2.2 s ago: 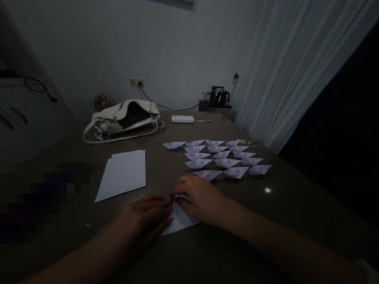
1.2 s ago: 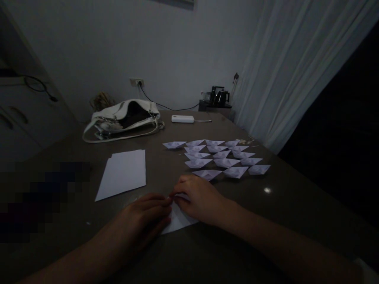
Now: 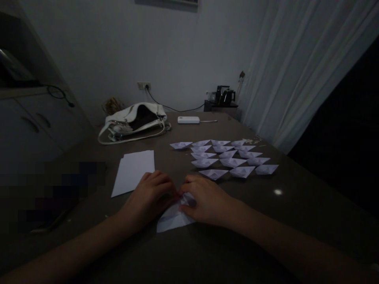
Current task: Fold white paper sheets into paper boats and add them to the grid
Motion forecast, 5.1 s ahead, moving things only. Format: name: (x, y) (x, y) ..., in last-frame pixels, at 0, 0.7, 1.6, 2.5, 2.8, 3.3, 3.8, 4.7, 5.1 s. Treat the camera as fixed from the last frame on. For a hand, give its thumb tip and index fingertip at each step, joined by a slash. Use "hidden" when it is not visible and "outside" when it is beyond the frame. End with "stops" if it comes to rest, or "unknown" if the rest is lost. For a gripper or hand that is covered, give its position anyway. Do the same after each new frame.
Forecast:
left hand: (175, 195)/(174, 196) (157, 211)/(158, 217) (175, 193)/(174, 194) (155, 218)/(156, 218) (170, 215)/(184, 208) (167, 221)/(181, 216) (166, 221)/(179, 221) stops
right hand: (181, 209)/(181, 198) (182, 209)/(178, 197) (182, 208)/(179, 187) (182, 209)/(178, 187) (181, 207)/(178, 189) (182, 202)/(186, 189) (188, 206)/(181, 210) (186, 213)/(186, 218) (184, 200)/(180, 201)

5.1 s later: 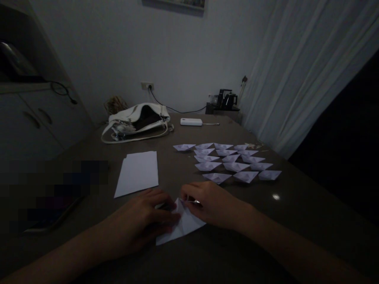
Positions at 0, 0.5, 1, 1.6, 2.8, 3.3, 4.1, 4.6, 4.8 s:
right hand: (188, 203)/(184, 205) (191, 197)/(191, 197) (189, 205)/(187, 208) (188, 211)/(186, 216) (188, 215)/(184, 220) (183, 218)/(180, 206) (185, 217)/(180, 208) (184, 214)/(181, 203) (181, 198)/(180, 199)

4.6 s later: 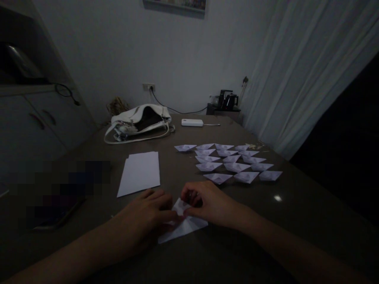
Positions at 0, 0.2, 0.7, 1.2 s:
right hand: (185, 213)/(182, 202) (183, 198)/(182, 199) (182, 196)/(185, 198) (189, 204)/(194, 204)

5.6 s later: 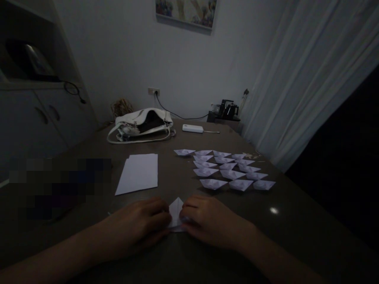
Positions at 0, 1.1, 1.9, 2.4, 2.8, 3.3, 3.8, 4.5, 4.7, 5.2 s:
folded white paper sheet: (176, 217) (177, 218) (177, 217) (177, 217) (180, 220) (176, 211) (173, 210) (173, 209) (174, 213) (172, 205)
left hand: (164, 229)/(171, 228) (168, 209)/(169, 210) unknown
right hand: (185, 227)/(183, 224) (187, 215)/(187, 211) (202, 216)/(187, 220) (212, 216)/(201, 222) (194, 211)/(188, 200) (180, 212)/(180, 183) (176, 207)/(179, 200) (178, 211)/(181, 202) (175, 218)/(180, 203) (174, 210)/(174, 198)

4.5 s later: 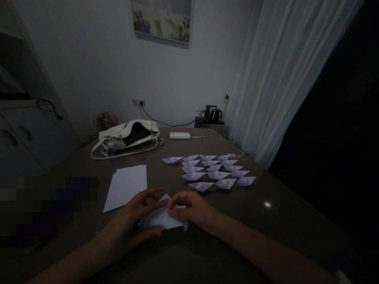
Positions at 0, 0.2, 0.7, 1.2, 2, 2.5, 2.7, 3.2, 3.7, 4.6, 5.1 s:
folded white paper sheet: (163, 216) (164, 220) (162, 213) (161, 212) (162, 203) (162, 206) (163, 213) (164, 210) (160, 220) (151, 247) (165, 217)
left hand: (160, 227)/(169, 202) (160, 229)/(172, 203) (159, 223)/(168, 206) (159, 222)/(167, 205) (144, 212)/(158, 198) (146, 205)/(157, 197) (161, 218)/(168, 211) (160, 214)/(156, 230) (163, 214)/(160, 234) (166, 223)/(155, 247) (164, 220)/(167, 235)
right hand: (167, 217)/(170, 209) (165, 224)/(170, 209) (164, 217)/(164, 206) (169, 205)/(171, 204) (173, 195)/(175, 198) (171, 198)/(173, 198) (165, 211)/(168, 205) (169, 201)/(168, 205) (166, 204)/(165, 209) (159, 216)/(158, 227) (172, 195)/(169, 202)

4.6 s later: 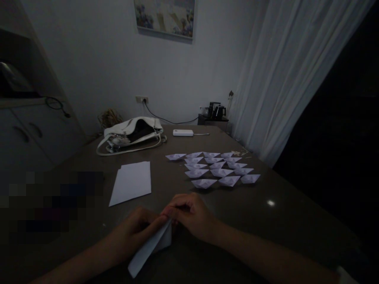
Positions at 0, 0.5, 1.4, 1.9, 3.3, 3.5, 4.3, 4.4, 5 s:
folded white paper sheet: (155, 241) (168, 212) (171, 221) (183, 193) (159, 213) (154, 196) (177, 191) (176, 192) (182, 193)
left hand: (169, 218)/(158, 241) (167, 215)/(170, 229) (161, 224)/(164, 230) (147, 199)/(160, 202) (158, 213)/(154, 224) (160, 203)/(163, 207) (182, 193)/(184, 190) (181, 193)/(183, 189) (178, 201)/(179, 183)
right hand: (162, 211)/(161, 222) (175, 191)/(172, 198) (174, 197)/(171, 203) (194, 175)/(190, 179) (183, 188)/(184, 194) (166, 217)/(167, 218) (177, 189)/(176, 196) (177, 190)/(175, 197) (179, 187)/(177, 187)

